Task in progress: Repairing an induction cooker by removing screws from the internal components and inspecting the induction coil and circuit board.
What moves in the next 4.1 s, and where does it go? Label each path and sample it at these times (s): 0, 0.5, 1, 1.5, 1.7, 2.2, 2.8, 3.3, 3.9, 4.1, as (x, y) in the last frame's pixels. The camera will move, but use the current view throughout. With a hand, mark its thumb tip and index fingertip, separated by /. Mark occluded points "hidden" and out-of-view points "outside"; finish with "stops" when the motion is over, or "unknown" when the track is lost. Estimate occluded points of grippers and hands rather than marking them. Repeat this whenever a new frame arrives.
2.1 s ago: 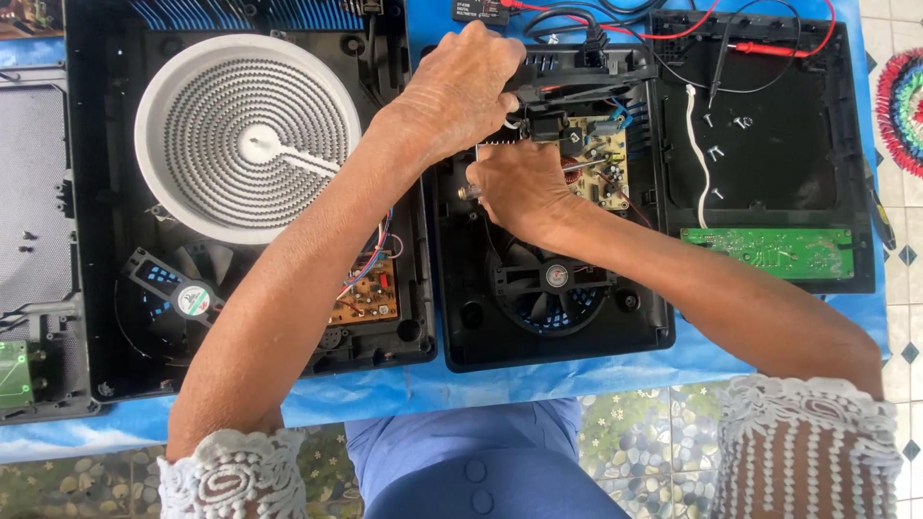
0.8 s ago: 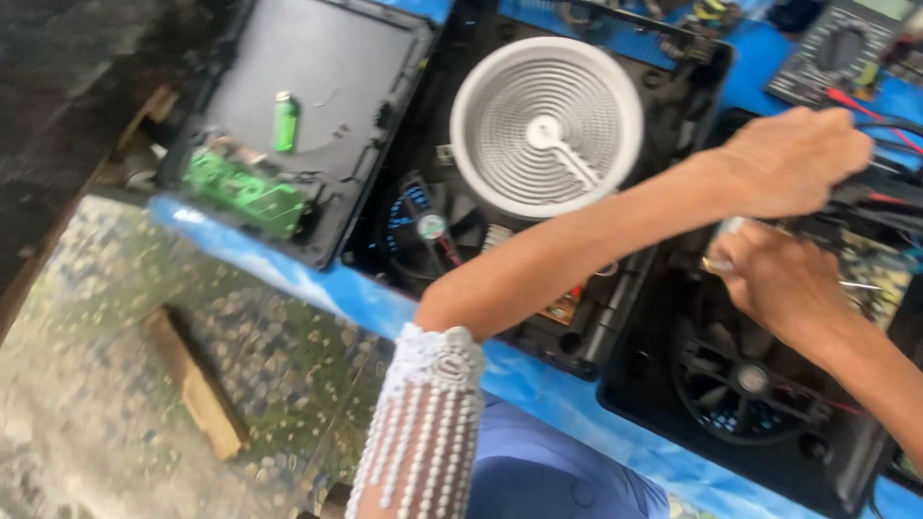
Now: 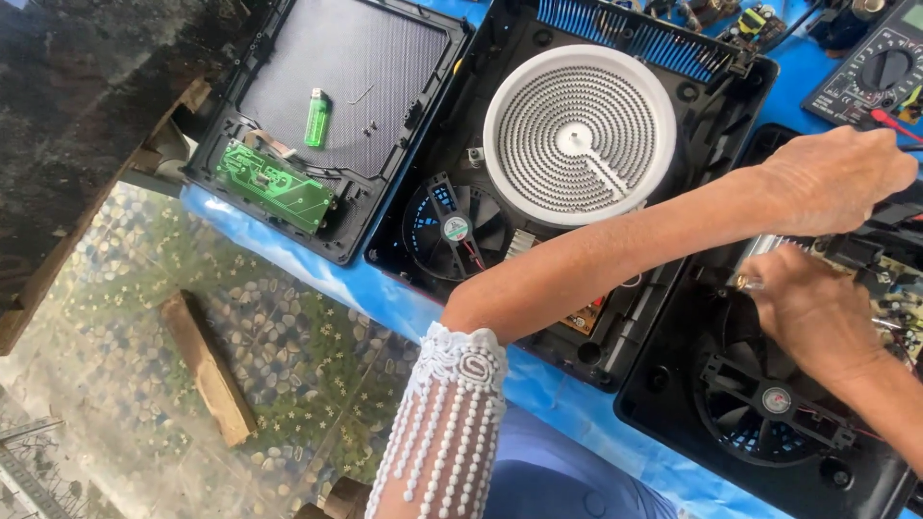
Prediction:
red copper induction coil in black frame: (897, 223) (899, 221) (894, 221) (898, 218) (914, 216) outside outside outside (896, 218) (895, 217)
left hand: (854, 181)/(865, 193) (855, 183)/(862, 193) (854, 177)/(878, 186) (850, 177)/(860, 188) (861, 184)/(873, 183) (853, 192)/(853, 176) (839, 184)/(844, 177) (843, 195)/(846, 193) (862, 182)/(855, 187) (862, 181)/(858, 189)
right hand: (764, 290)/(757, 274) (767, 301)/(760, 283) (765, 288)/(752, 283) (779, 287)/(761, 287) (760, 293)/(748, 274) (764, 278)/(755, 279) (782, 288)/(764, 294) (747, 293)/(742, 280) (741, 286)/(761, 286) (765, 292)/(749, 283)

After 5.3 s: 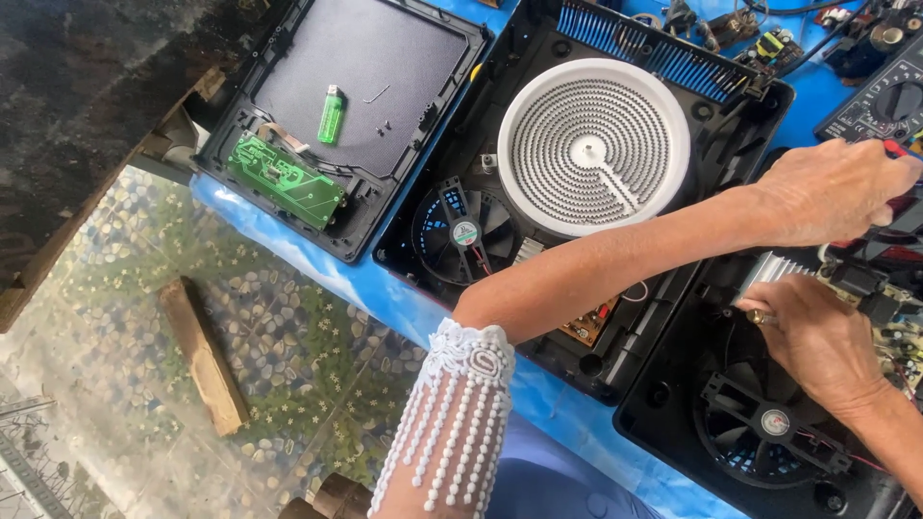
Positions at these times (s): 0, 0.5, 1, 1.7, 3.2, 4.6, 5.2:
red copper induction coil in black frame: (901, 238) (901, 238) (902, 235) (907, 239) (907, 234) (901, 231) (917, 223)
left hand: (879, 202)/(894, 182) (871, 199)/(882, 192) (881, 203)/(892, 185) (882, 204)/(883, 192) (881, 197)/(875, 194) (884, 209)/(889, 188) (876, 206)/(880, 186)
right hand: (758, 307)/(753, 302) (750, 308)/(757, 300) (773, 320)/(750, 304) (763, 316)/(765, 302) (752, 299)/(762, 294) (764, 303)/(763, 292) (765, 297)/(756, 292)

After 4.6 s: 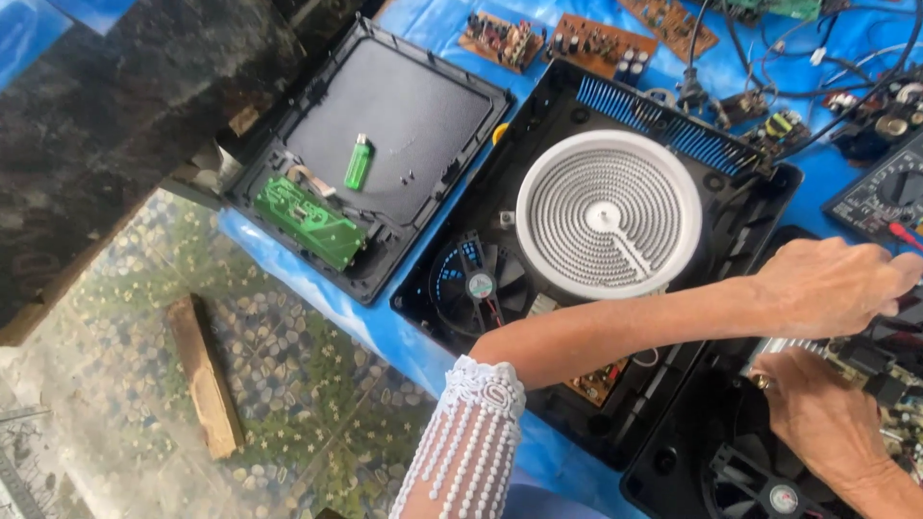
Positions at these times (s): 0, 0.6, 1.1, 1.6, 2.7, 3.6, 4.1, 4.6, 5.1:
red copper induction coil in black frame: (903, 324) (918, 319) (914, 315) outside outside outside outside (907, 278) (900, 277)
brass-capped tester screwdriver: (782, 386) (782, 384) (780, 382) (775, 370) (790, 364) (802, 367) (785, 366) stops
left hand: (885, 300)/(890, 281) (878, 297)/(881, 280) (886, 296)/(877, 281) (865, 296)/(879, 264) (850, 284)/(869, 261) (865, 268)/(869, 254) (860, 266)/(862, 222) (849, 250)/(865, 217) (819, 250)/(835, 223)
right hand: (769, 378)/(768, 367) (770, 374)/(761, 367) (761, 374)/(759, 365) (759, 363)/(767, 377) (761, 366)/(791, 382) (775, 362)/(815, 388) (762, 370)/(781, 386) (760, 373)/(762, 379) (758, 366)/(757, 352)

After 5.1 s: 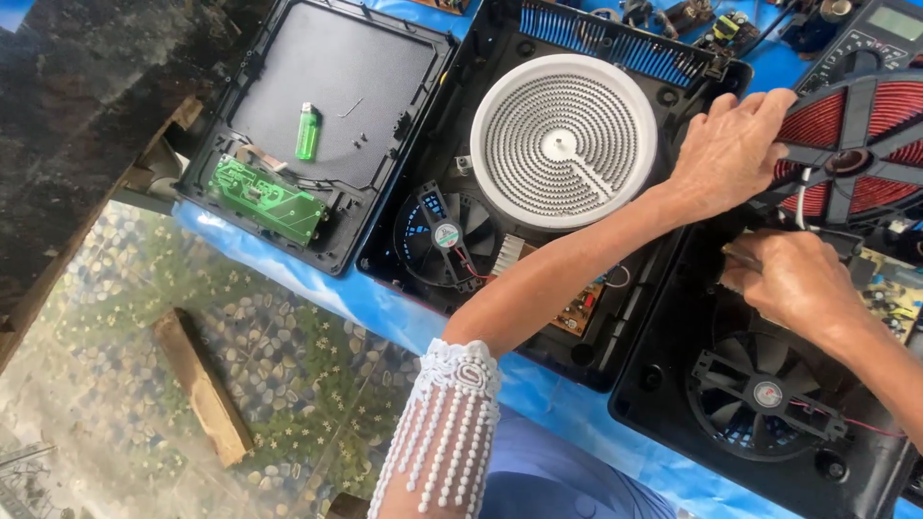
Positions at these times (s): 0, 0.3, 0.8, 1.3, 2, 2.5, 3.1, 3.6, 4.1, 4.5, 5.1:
brass-capped tester screwdriver: (747, 261) (733, 256) (762, 255) (827, 294) (805, 285) (806, 284) (814, 269) (824, 265) (821, 265) (809, 264) (779, 258)
left hand: (772, 145)/(784, 112) (747, 163)/(774, 109) (756, 148)/(770, 121) (759, 148)/(758, 126) (756, 148)/(765, 127) (756, 150)/(761, 129) (756, 149)/(762, 126) (754, 147)/(763, 126) (752, 147)/(762, 124) (750, 146)/(759, 126) (750, 147)/(762, 117)
right hand: (726, 270)/(724, 258) (718, 267)/(734, 271) (737, 274)/(769, 286) (783, 297)/(797, 278) (764, 288)/(776, 283) (761, 286)/(774, 278) (782, 256)/(830, 242) (811, 250)/(858, 239) (810, 250)/(856, 233) (802, 275)/(823, 245) (766, 272)/(765, 244)

